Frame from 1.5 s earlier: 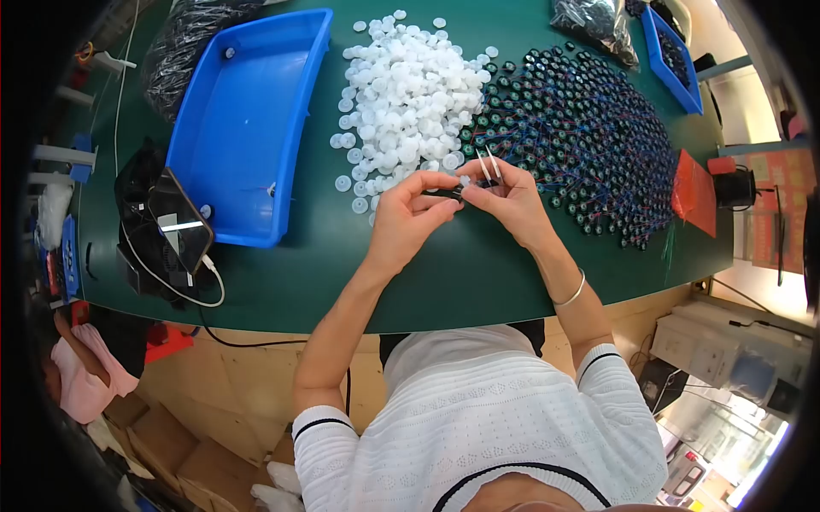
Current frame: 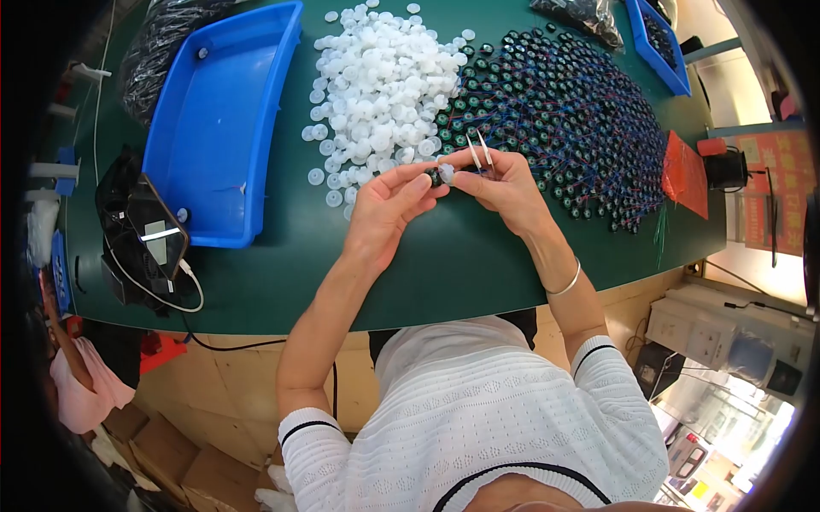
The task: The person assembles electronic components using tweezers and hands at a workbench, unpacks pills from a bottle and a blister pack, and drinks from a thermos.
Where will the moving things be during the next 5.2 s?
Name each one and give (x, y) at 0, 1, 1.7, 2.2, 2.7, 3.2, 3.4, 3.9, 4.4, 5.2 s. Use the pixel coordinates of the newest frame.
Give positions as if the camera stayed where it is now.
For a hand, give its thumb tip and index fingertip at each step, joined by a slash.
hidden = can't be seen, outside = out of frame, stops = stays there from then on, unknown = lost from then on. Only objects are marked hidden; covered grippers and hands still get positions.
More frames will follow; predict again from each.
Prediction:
white-tipped tweezers: (482, 155) (459, 190) (485, 165) (469, 185) (478, 158) (470, 167) (471, 169) (476, 164) (481, 174) (486, 182)
black wired round component: (434, 178) (433, 193) (432, 185) (432, 197) (429, 188) (430, 190) (431, 191) (429, 185) (431, 185) (442, 181)
translucent white plastic cap: (446, 172) (437, 191) (439, 177) (436, 192) (435, 179) (433, 184) (433, 186) (435, 178) (441, 184) (447, 185)
left hand: (425, 177)/(434, 167) (430, 192)/(432, 178) (419, 180)/(428, 177) (419, 186)/(428, 186) (415, 181)/(428, 184) (427, 189)/(430, 183) (428, 191)/(427, 180) (417, 179)/(426, 178) (435, 198)/(424, 180) (439, 196)/(437, 166)
right hand: (455, 183)/(444, 166) (446, 197)/(443, 183) (455, 186)/(446, 161) (446, 195)/(438, 184) (451, 185)/(439, 160) (441, 191)/(435, 178) (441, 193)/(436, 177) (444, 185)/(435, 167) (453, 199)/(440, 178) (458, 194)/(453, 169)

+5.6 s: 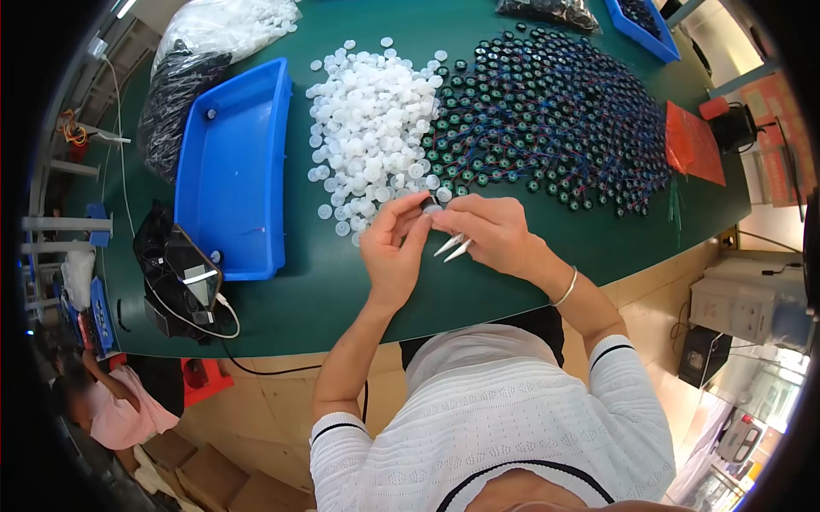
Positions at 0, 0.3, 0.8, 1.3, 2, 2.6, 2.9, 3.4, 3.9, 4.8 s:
white-tipped tweezers: (456, 244) (524, 201) (455, 222) (480, 201) (472, 215) (475, 197) (479, 194) (472, 197) (472, 188) (510, 195)
black wired round component: (427, 204) (423, 203) (427, 212) (428, 208) (427, 212) (427, 211) (423, 207) (424, 208) (429, 199) (392, 197)
translucent white plastic cap: (433, 210) (426, 211) (431, 219) (435, 214) (435, 213) (435, 211) (432, 207) (432, 209) (433, 204) (400, 198)
left hand: (427, 219)/(419, 195) (422, 220)/(416, 193) (427, 226)/(423, 202) (423, 221)/(419, 203) (429, 227)/(424, 200) (428, 222)/(422, 196) (423, 215)/(420, 193) (425, 218)/(420, 197) (422, 213)/(423, 189) (394, 210)/(386, 189)
right hand: (448, 228)/(437, 215) (479, 204)/(477, 181) (444, 224)/(432, 199) (450, 221)/(446, 192) (443, 227)/(442, 207) (443, 224)/(435, 200) (446, 216)/(440, 191) (441, 215)/(439, 201) (445, 206)/(438, 188) (477, 209)/(490, 227)

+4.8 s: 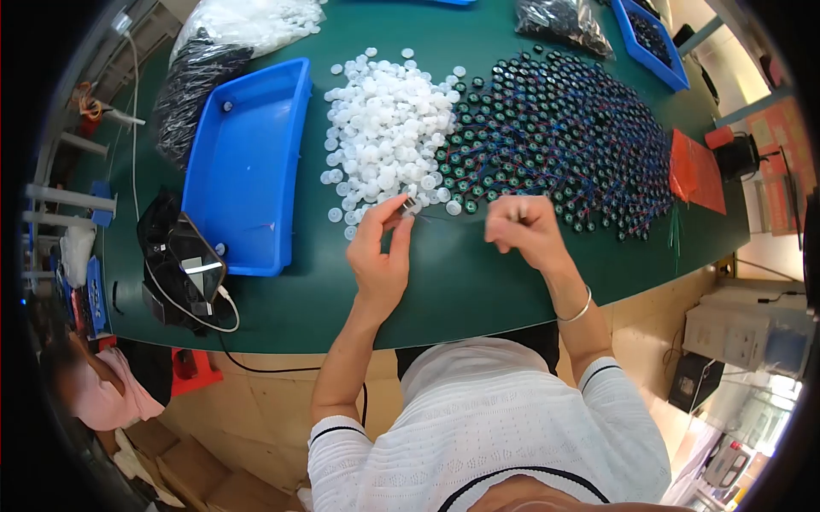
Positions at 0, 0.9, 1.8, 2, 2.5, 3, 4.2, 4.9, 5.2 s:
white-tipped tweezers: (520, 212) (552, 210) (483, 218) (483, 208) (478, 214) (473, 221) (510, 214) (480, 219) (471, 224)
translucent white plastic cap: hidden hidden (464, 214) (460, 209) (457, 208) (452, 213) (421, 206) (433, 211) (437, 214)
left hand: (406, 219)/(401, 197) (286, 185)/(279, 169) (460, 220)/(463, 203) (451, 212)/(456, 192) (446, 209)/(453, 193) (440, 200)/(461, 201) (411, 199)/(422, 189) (425, 203)/(435, 195) (432, 209)/(440, 200)
right hand: (488, 223)/(499, 242) (535, 219)/(533, 204) (486, 232)/(482, 225) (485, 222)/(478, 215) (483, 227)/(471, 216) (479, 234)/(470, 224) (494, 221)/(500, 216) (481, 224)/(497, 213) (478, 230)/(485, 216)

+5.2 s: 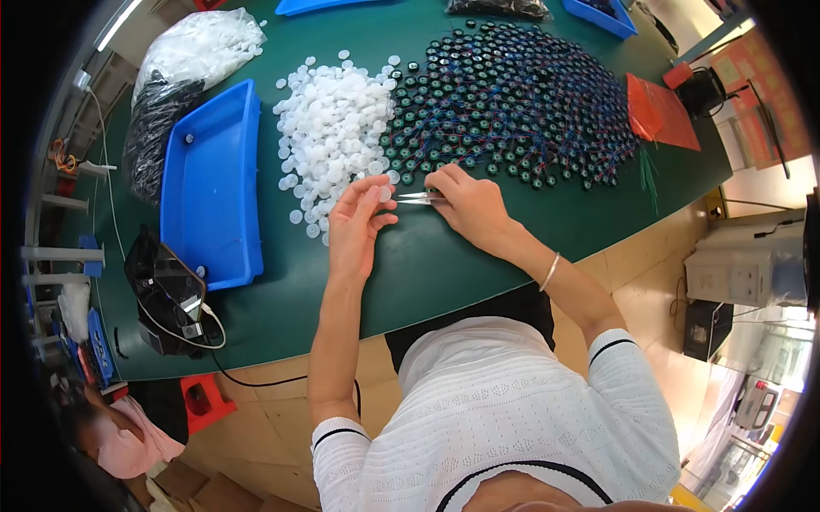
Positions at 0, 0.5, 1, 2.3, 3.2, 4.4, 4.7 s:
white-tipped tweezers: (423, 198) (427, 203) (427, 170) (431, 181) (427, 184) (414, 196) (416, 190)
translucent white plastic cap: (383, 193) (371, 194) (359, 195) (388, 188) (391, 189) stops
left hand: (376, 188)/(384, 179) (401, 202)/(403, 196) (346, 184)/(354, 180) (372, 185)/(386, 173) (377, 186)/(387, 175) (382, 189)/(395, 181) (381, 188)/(397, 181)
right hand: (432, 203)/(434, 188) (420, 227)/(418, 188) (423, 186)/(425, 183) (429, 186)/(427, 177) (431, 189)/(426, 180) (421, 194)/(416, 184) (418, 192)/(415, 181)

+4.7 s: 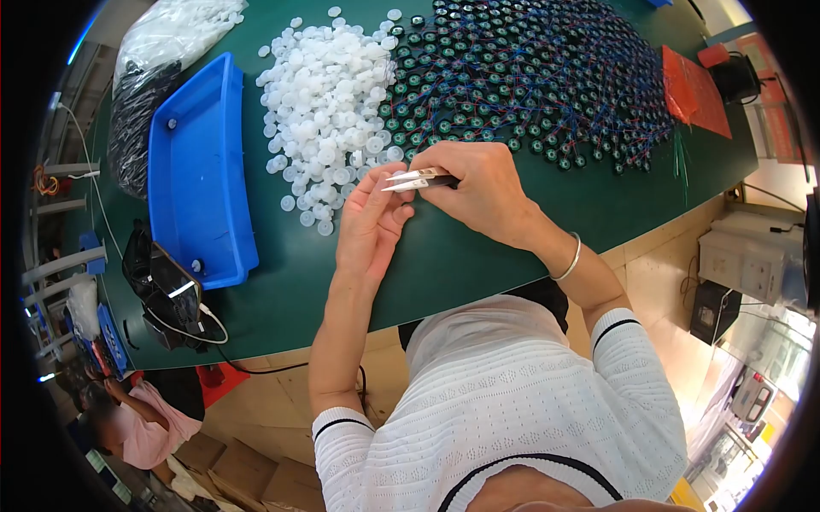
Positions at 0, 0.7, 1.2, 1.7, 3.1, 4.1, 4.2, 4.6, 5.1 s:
white-tipped tweezers: (422, 179) (414, 176) (420, 158) (415, 162) (411, 163) (417, 166) (421, 167) (429, 150) (449, 128)
translucent white plastic cap: (398, 179) (400, 179) (402, 180) (405, 180) (405, 181) (395, 178) (399, 180) (415, 189) (413, 187)
black wired round component: hidden hidden hidden hidden hidden hidden hidden (429, 213) (412, 199)
left hand: (380, 176)/(398, 165) (385, 177)/(397, 167) (387, 176)/(397, 167) (388, 178)/(396, 167) (386, 175)/(395, 168) (399, 190)/(387, 168) (401, 189)/(388, 167) (412, 198)/(394, 154) (405, 194)/(399, 160)
right hand: (425, 181)/(420, 168) (418, 184)/(420, 170) (416, 175)/(424, 167) (418, 178)/(424, 171) (422, 177)/(430, 169) (415, 187)/(421, 186) (412, 190)/(412, 184) (425, 182)/(418, 174) (418, 159)/(423, 160)

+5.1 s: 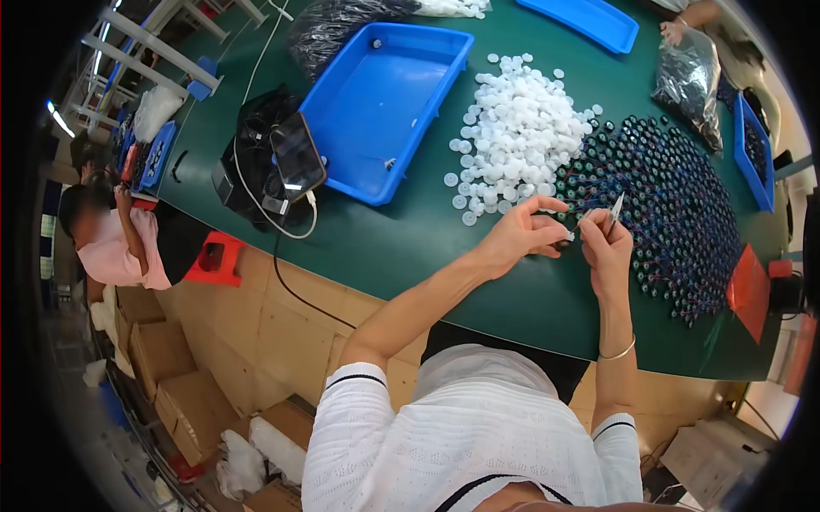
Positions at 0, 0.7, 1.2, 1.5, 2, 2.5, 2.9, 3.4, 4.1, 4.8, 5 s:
white-tipped tweezers: (614, 215) (608, 221) (613, 220) (610, 224) (601, 227) (595, 227) (581, 230) (591, 228) (595, 223) (587, 229) (593, 230)
left hand: (566, 236)/(567, 212) (561, 236)/(570, 221) (561, 232)/(567, 219) (561, 234)/(566, 219) (562, 237)/(563, 218) (558, 239)/(561, 219) (557, 231)/(559, 219) (560, 233)/(562, 221) (555, 225)/(559, 226) stops
right hand: (584, 221)/(585, 224) (581, 238)/(579, 225) (585, 237)/(583, 220) (586, 234)/(583, 222) (579, 234)/(577, 224) (571, 238)/(573, 227) (565, 237)/(567, 232) (573, 240)/(574, 228) (580, 242)/(586, 209) (564, 240)/(565, 232) (571, 238)/(572, 230)

